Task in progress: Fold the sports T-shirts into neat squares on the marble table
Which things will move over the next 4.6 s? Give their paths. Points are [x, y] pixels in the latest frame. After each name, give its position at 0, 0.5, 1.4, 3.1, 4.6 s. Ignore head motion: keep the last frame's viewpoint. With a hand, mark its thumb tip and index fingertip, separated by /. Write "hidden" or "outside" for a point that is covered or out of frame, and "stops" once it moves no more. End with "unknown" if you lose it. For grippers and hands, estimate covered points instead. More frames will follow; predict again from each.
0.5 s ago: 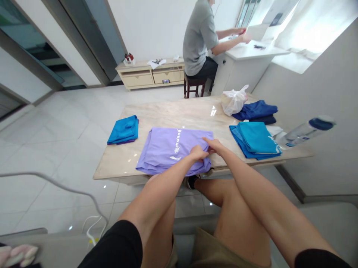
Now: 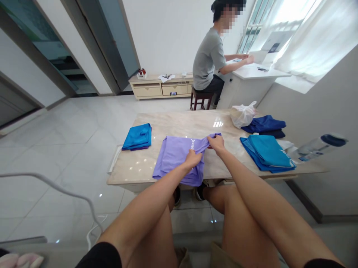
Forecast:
lavender T-shirt: [182, 157] [179, 160] [175, 161] [182, 160] [136, 138]
left hand: [201, 156]/[197, 152] [178, 159]/[180, 158] [165, 157]/[160, 153] unknown
right hand: [207, 139]/[207, 139] [183, 138]/[184, 137] [186, 157]/[189, 156] [192, 159]/[197, 159] [190, 154]/[189, 154]

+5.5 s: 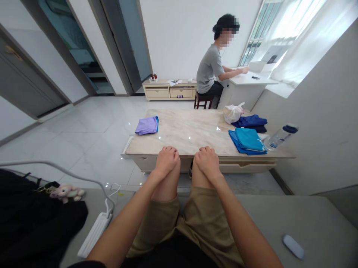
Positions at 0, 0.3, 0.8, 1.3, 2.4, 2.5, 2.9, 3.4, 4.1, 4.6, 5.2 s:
turquoise T-shirt with white print: [249, 138] [249, 138] [249, 138] [249, 138] [247, 135] [246, 135] [239, 131] [183, 124] [170, 134] [196, 139] [195, 144]
left hand: [177, 152]/[178, 155] [174, 152]/[176, 154] [171, 151]/[174, 153] [171, 151]/[173, 153] [194, 146]/[192, 146] [190, 156]/[191, 155] [186, 137]/[186, 138] [184, 120]/[179, 116] [175, 140]/[175, 138] [178, 144]/[177, 142] [178, 139]/[175, 139]
right hand: [198, 152]/[200, 152] [193, 153]/[194, 152] [192, 153]/[193, 152] [193, 153]/[194, 152] [241, 141]/[244, 140] [240, 141]/[246, 140] [240, 129]/[242, 130] [193, 100]/[193, 104] [187, 109]/[188, 116] [220, 121]/[219, 125] [214, 129]/[218, 127]

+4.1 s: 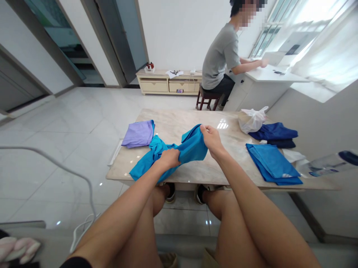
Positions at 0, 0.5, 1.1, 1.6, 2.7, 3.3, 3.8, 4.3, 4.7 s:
turquoise T-shirt with white print: [171, 153] [206, 158] [204, 162] [205, 161] [195, 170] [192, 166] [191, 162] [195, 180] [194, 205]
left hand: [178, 163]/[178, 158] [181, 167]/[179, 163] [182, 158]/[176, 155] [185, 133]/[182, 129] [178, 132]/[180, 122] [164, 144]/[164, 144] [168, 151]/[167, 150] [142, 149]/[140, 148] [103, 177]/[114, 171]
right hand: [199, 122]/[199, 131] [242, 137]/[240, 141] [231, 145]/[235, 142] [185, 136]/[185, 138] [186, 152]/[189, 151] [207, 133]/[211, 146] [212, 132]/[213, 137] [245, 147]/[252, 149] [288, 174]/[276, 165]

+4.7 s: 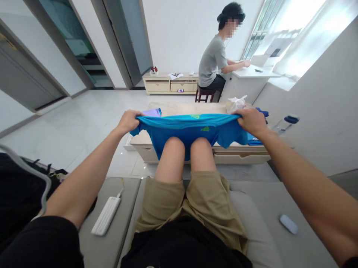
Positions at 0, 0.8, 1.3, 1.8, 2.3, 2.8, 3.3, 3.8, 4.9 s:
turquoise T-shirt with white print: [187, 130] [194, 124] [188, 129] [189, 132] [189, 120] [189, 120] [190, 127] [190, 126] [190, 132]
left hand: [141, 121]/[146, 119] [142, 111]/[143, 114] [178, 125]/[176, 120] [180, 125]/[177, 121] [181, 112]/[178, 108] [174, 133]/[175, 129] [175, 139]/[175, 137] [177, 131]/[176, 127] [173, 141]/[172, 142]
right hand: [236, 117]/[233, 116] [251, 95]/[247, 102] [198, 123]/[201, 118] [196, 125]/[201, 122] [197, 112]/[200, 109] [201, 134]/[202, 131] unknown

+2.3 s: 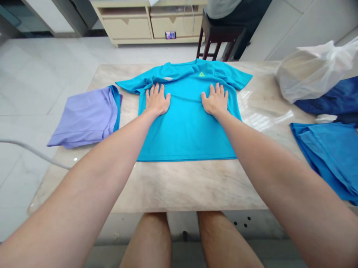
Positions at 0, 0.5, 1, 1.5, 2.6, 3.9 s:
turquoise T-shirt with white print: [187, 112] [189, 128] [192, 163] [191, 140] [193, 175] [198, 169]
left hand: [168, 95]/[163, 84] [153, 167]/[156, 150] [152, 203]/[153, 183] [159, 159]/[158, 143] [146, 220]/[147, 204] [165, 178]/[158, 170]
right hand: [203, 93]/[210, 86] [217, 164]/[219, 149] unknown

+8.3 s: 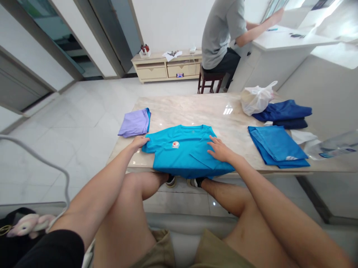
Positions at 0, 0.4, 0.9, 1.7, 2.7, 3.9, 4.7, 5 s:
turquoise T-shirt with white print: [187, 150] [191, 151] [194, 152] [194, 153] [189, 145] [186, 135] [185, 139] [185, 138]
left hand: [153, 141]/[149, 141] [163, 136]/[161, 130] [181, 151]/[183, 142] [177, 138]/[172, 136] [173, 113]/[172, 113] [163, 144]/[163, 142] [214, 163]/[215, 161] [216, 162]/[213, 157]
right hand: [208, 151]/[207, 144] [208, 152]/[207, 146] [208, 149]/[205, 143] [208, 138]/[213, 136] [205, 110]/[206, 112] [210, 146]/[207, 144] [222, 136]/[219, 138] [222, 140]/[220, 141]

